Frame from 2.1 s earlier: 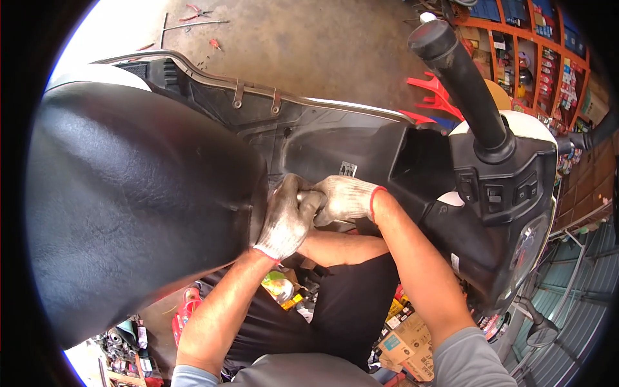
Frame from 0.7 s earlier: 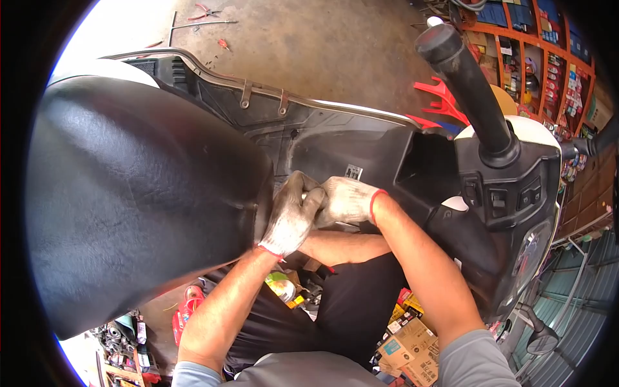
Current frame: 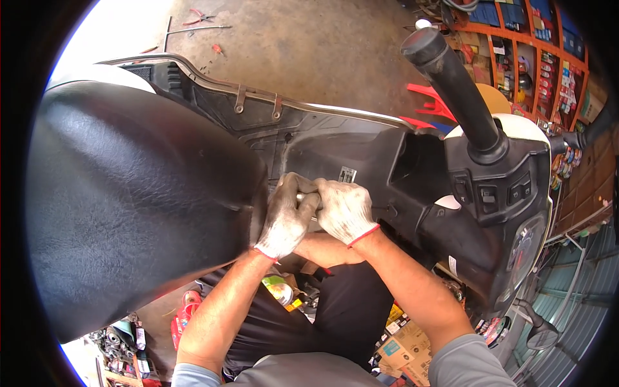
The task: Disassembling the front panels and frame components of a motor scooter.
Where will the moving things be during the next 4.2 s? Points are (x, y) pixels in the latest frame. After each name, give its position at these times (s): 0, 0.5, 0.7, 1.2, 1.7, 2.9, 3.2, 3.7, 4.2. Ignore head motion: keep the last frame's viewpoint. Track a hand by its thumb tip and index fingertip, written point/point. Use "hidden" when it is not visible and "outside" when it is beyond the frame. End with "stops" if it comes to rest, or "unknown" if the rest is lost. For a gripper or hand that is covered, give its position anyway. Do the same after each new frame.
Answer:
metal impact driver: (308, 198) (326, 197) (329, 196) (329, 198) (310, 199) (307, 198) (309, 199) (304, 194) (307, 194)
left hand: (310, 196)/(308, 190) (313, 190)/(308, 183) (311, 188)/(305, 181) (309, 190)/(301, 185) (310, 189)/(303, 186) (308, 181)/(296, 192) (308, 182)/(297, 188) (289, 167)/(292, 167) (291, 169)/(293, 167)
right hand: (319, 203)/(319, 192) (340, 237)/(346, 214) (385, 224)/(368, 220) (380, 215)/(369, 216) (307, 210)/(316, 198) (305, 206)/(316, 199) (305, 204)/(317, 195) (310, 198)/(317, 190) (311, 200)/(316, 188)

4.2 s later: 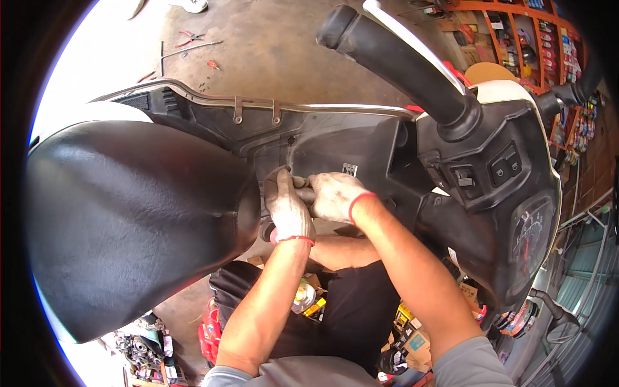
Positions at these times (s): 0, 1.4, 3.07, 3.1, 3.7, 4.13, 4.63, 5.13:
left hand: (285, 172)/(288, 170) (279, 174)/(283, 170) (266, 164)/(282, 167) (266, 164)/(282, 167) (274, 171)/(287, 180) (268, 168)/(283, 172) (270, 165)/(284, 170) (264, 175)/(275, 182)
right hand: (310, 200)/(316, 188) (311, 204)/(317, 193) (315, 197)/(318, 194) (316, 198)/(320, 195) (316, 214)/(306, 209) (316, 201)/(321, 195) (321, 199)/(325, 198) (311, 203)/(313, 194)

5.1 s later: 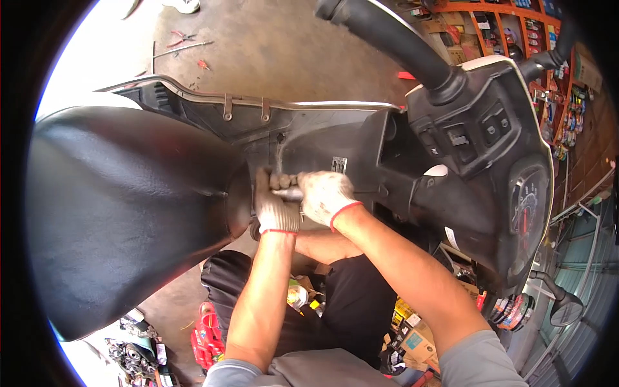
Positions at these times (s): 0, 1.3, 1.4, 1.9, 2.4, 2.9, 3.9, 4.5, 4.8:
metal impact driver: (293, 193) (312, 343) (294, 363) (292, 336) (331, 307) (353, 276) (387, 223) (358, 227) (353, 239)
left hand: (257, 165)/(269, 172) (342, 193)/(341, 180) (333, 205)/(338, 198) (343, 194)/(344, 191) (364, 242)/(371, 228) (390, 246)/(375, 228) (352, 254)/(339, 246) (356, 255)/(348, 248) (362, 259)/(347, 254)
right hand: (304, 193)/(306, 186) (299, 356)/(308, 345) (281, 369)/(293, 355) (280, 344)/(288, 333) (319, 315)/(331, 300) (320, 311)/(326, 300) (394, 234)/(393, 231) (370, 239)/(365, 225) (363, 245)/(355, 236)

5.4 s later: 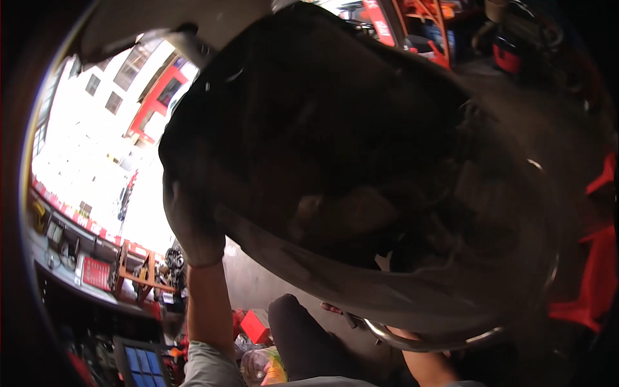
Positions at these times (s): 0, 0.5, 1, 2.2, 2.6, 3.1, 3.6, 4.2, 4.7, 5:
metal impact driver: (368, 316) (374, 296) (348, 313) (313, 288) (306, 295) stops
left hand: (178, 179)/(177, 154) (200, 169)/(195, 147) (310, 302)/(315, 291) (317, 299)/(307, 299) (279, 263)/(274, 255) (241, 215)/(234, 176) (244, 212)/(245, 187) (262, 222)/(242, 203) (246, 210)/(224, 187) (248, 224)/(239, 214)
right hand: (377, 299)/(371, 286) (372, 308)/(377, 301) (349, 326)/(354, 321) (391, 325)/(391, 323) (378, 310)/(377, 312) (376, 302)/(378, 304) (377, 301)/(376, 301) (396, 304)/(394, 307) (403, 304)/(401, 305) (402, 319)/(408, 318)

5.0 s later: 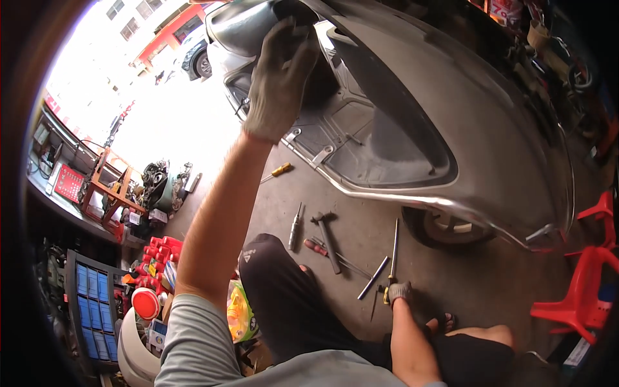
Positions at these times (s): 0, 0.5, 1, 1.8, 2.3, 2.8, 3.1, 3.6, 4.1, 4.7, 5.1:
bunch of keys: (250, 102) (250, 102) (250, 102) (250, 102) (248, 102) (256, 103) (252, 99) (302, 36) outside outside outside
long screwdriver with black and yellow handle: (392, 281) (398, 285) (396, 284) (412, 285) (415, 284) (406, 271) (407, 281) (395, 273) (395, 278) (393, 276) (392, 273)
left hand: (301, 67)/(301, 46) (356, 148)/(366, 136) (306, 191)/(303, 192) (264, 170)/(261, 167) (245, 102)/(242, 95) (256, 105)/(253, 106) (251, 99)/(249, 100) (302, 29)/(304, 32) outside outside outside
right hand: (391, 284)/(397, 286) (393, 299)/(406, 299) (392, 300)/(404, 298) (406, 303)/(409, 299) (416, 296)/(416, 296) (416, 289)/(420, 288) (423, 286)/(418, 287) (396, 290)/(404, 297) (393, 293)/(404, 293) (393, 291)/(404, 290) (392, 289)/(402, 288)

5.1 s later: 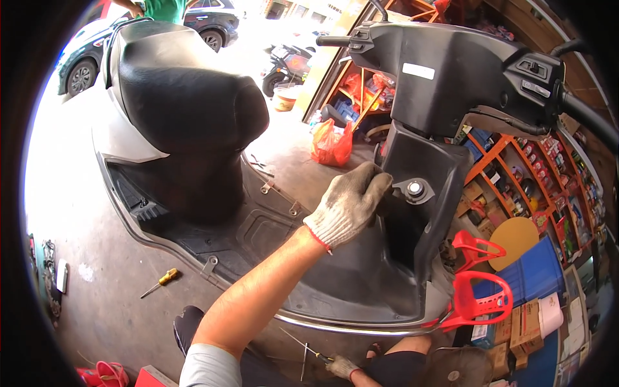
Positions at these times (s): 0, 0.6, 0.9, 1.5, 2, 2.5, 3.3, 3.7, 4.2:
bunch of keys: (391, 189) hidden hidden hidden hidden (412, 188) hidden hidden hidden
left hand: (387, 180)/(383, 186) (406, 160)/(393, 161) (403, 178)/(399, 174) (403, 180)/(399, 173) (398, 189)/(401, 172) (419, 201)/(411, 184) (401, 176)/(390, 174) (398, 189)/(399, 175) (409, 197)/(410, 185)
right hand: (326, 366)/(329, 361) (326, 367)/(328, 363) (324, 366)/(327, 362) (323, 366)/(326, 363) (322, 365)/(325, 363) (320, 361)/(321, 362) (325, 351)/(325, 354) (325, 366)/(324, 365) (325, 367)/(326, 364)

